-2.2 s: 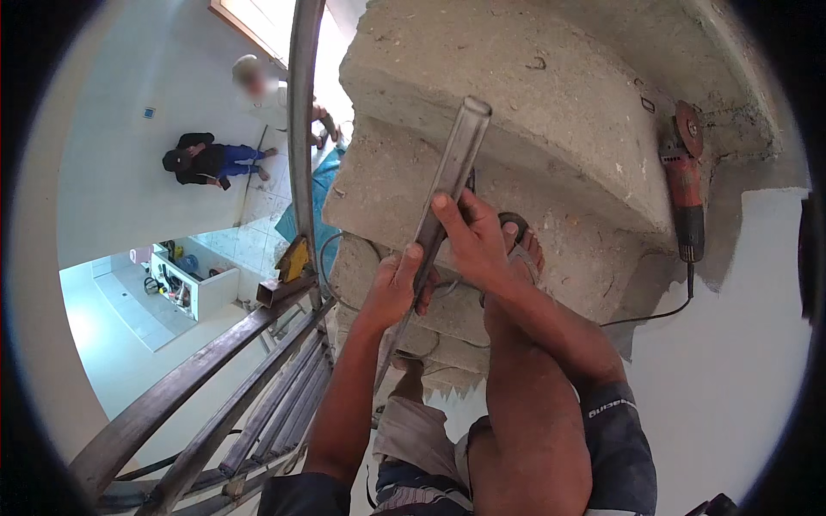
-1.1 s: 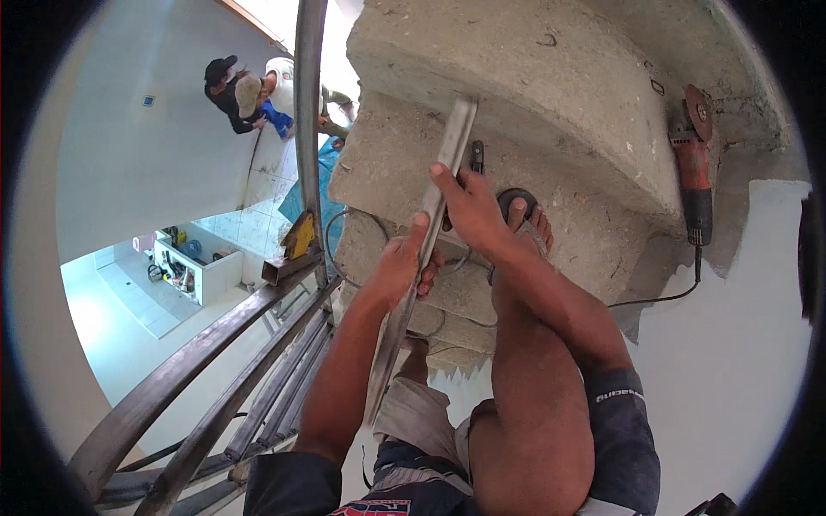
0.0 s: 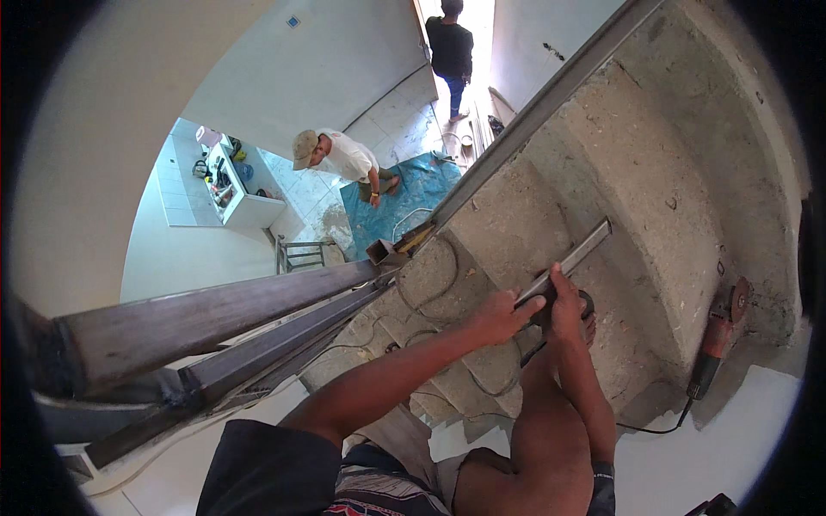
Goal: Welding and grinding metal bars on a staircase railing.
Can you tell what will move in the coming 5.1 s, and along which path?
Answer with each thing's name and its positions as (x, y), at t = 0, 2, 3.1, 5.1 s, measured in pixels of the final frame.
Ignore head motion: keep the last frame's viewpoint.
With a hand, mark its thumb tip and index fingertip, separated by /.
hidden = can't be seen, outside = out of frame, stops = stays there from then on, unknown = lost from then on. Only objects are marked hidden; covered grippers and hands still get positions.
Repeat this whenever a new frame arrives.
short rectangular steel tube: (534, 292) (539, 104) (531, 99) (482, 115)
left hand: (540, 295)/(522, 309) (611, 112)/(517, 84) (554, 114)/(487, 112) (508, 123)/(468, 125)
right hand: (560, 265)/(543, 279) outside outside outside

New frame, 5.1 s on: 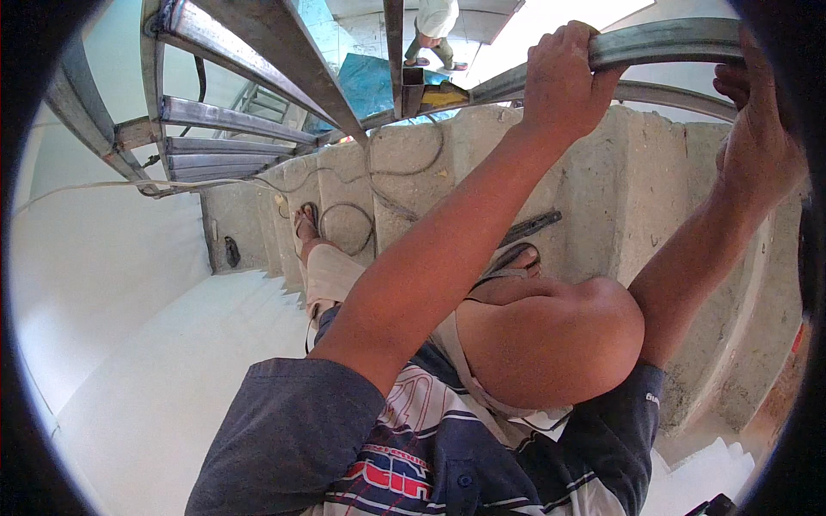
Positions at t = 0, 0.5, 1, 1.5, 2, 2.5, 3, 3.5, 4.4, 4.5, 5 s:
short rectangular steel tube: (632, 44) (636, 31) (646, 6) outside outside outside outside (628, 25) (594, 262) (584, 269) (576, 282)
red and black angle grinder: hidden hidden (638, 385) (638, 385) (638, 385) (638, 385) (638, 385) (638, 385) (624, 374) (622, 374) (612, 374)
left hand: (623, 69)/(594, 46) (627, 56)/(597, 34) (589, 48)/(565, 36) (554, 25)/(536, 22) (546, 30)/(537, 20) (554, 27)/(546, 10) (555, 31)/(548, 20) (652, 70)/(624, 71) (602, 274)/(589, 256) (593, 278)/(579, 262) (567, 283)/(549, 275)

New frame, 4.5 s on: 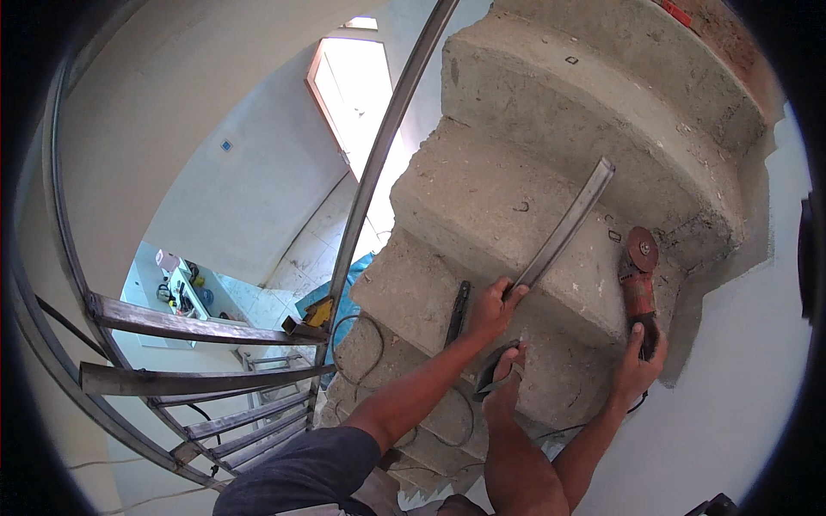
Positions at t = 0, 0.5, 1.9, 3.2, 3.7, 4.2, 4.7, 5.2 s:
short rectangular steel tube: (516, 289) (528, 300) (534, 275) (530, 282) stops
red and black angle grinder: (639, 294) (642, 299) (618, 324) (644, 236) (647, 227) (643, 219) (640, 211) (645, 211)
left hand: (526, 287)/(511, 289) (519, 312)/(512, 319) (602, 351)/(593, 377) (531, 320)/(510, 327) stops
right hand: (640, 326)/(655, 322) (626, 322)/(655, 305) (645, 334)/(620, 316) (631, 254)/(643, 233) (634, 246)/(647, 227) (635, 243)/(649, 216) (635, 237)/(643, 214) (637, 236)/(644, 217)

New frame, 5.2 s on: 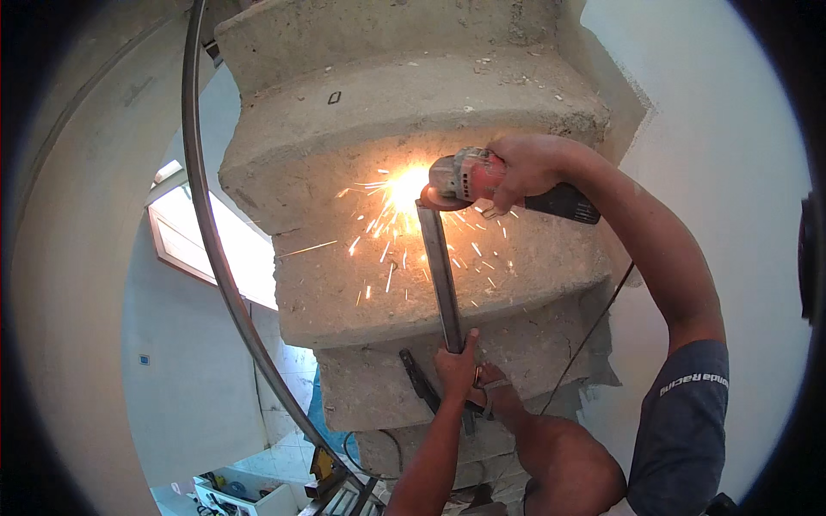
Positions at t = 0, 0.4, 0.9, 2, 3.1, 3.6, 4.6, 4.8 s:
red and black angle grinder: (497, 181) (514, 179) (501, 175) (517, 170) (498, 184) stops
right hand: (507, 213)/(501, 185) (521, 209)/(515, 180) (508, 204)/(501, 179) (525, 197)/(510, 168) (505, 213)/(494, 181) (503, 218)/(492, 190) stops

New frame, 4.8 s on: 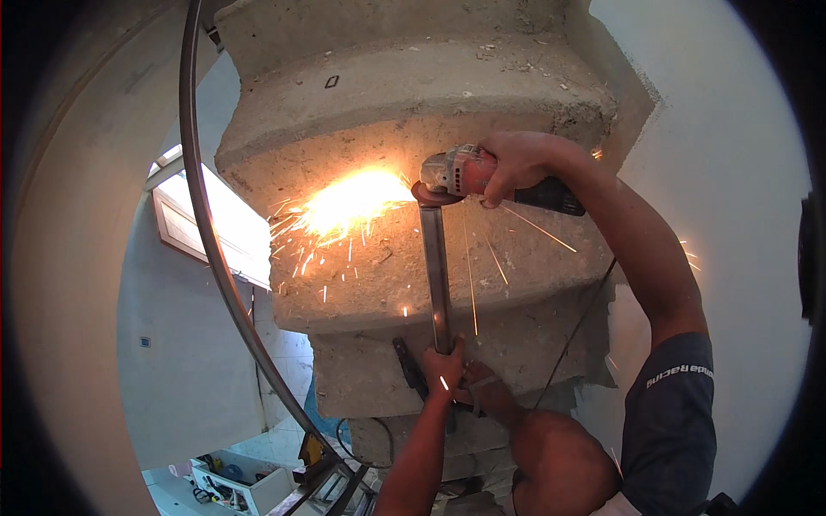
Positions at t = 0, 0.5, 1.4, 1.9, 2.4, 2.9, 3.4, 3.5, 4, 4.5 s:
red and black angle grinder: (490, 175) (488, 177) (516, 181) (508, 184) (487, 180) stops
right hand: (494, 205)/(487, 179) (496, 207)/(488, 179) (522, 212)/(514, 184) (513, 213)/(504, 186) (497, 213)/(486, 182) (493, 211)/(482, 178) (495, 210)/(484, 179) (495, 211)/(483, 179) (491, 209)/(476, 173) (490, 206)/(477, 174)

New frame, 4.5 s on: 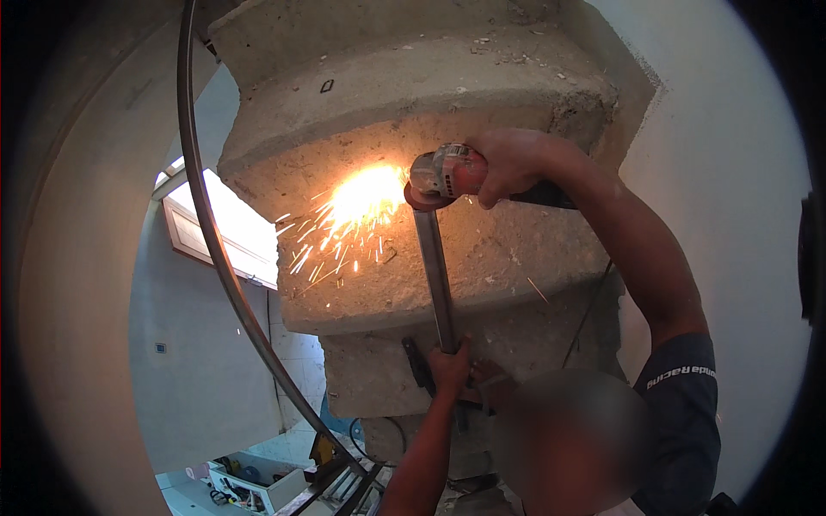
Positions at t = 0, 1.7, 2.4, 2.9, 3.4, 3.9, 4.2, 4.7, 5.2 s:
short rectangular steel tube: (443, 315) (437, 312) (439, 316) (349, 366) (216, 402) (277, 468) (256, 464) (262, 448) (268, 449)
red and black angle grinder: (480, 175) (576, 243) (564, 223) (557, 215) (404, 478) stops
left hand: (468, 334)/(461, 351) (581, 312)/(552, 284) (457, 334)/(459, 338) (385, 368)/(396, 382) (206, 408)/(226, 406) (165, 433)/(193, 436) (179, 415)/(192, 420) (206, 405)/(218, 415) (205, 401)/(225, 411)
right hand: (492, 204)/(478, 171) (567, 261)/(579, 237) (563, 238)/(573, 216) (552, 241)/(575, 202) (334, 364)/(293, 314) (182, 487)/(156, 434) (174, 496)/(164, 457) (171, 454)/(179, 441) (174, 444)/(180, 431)

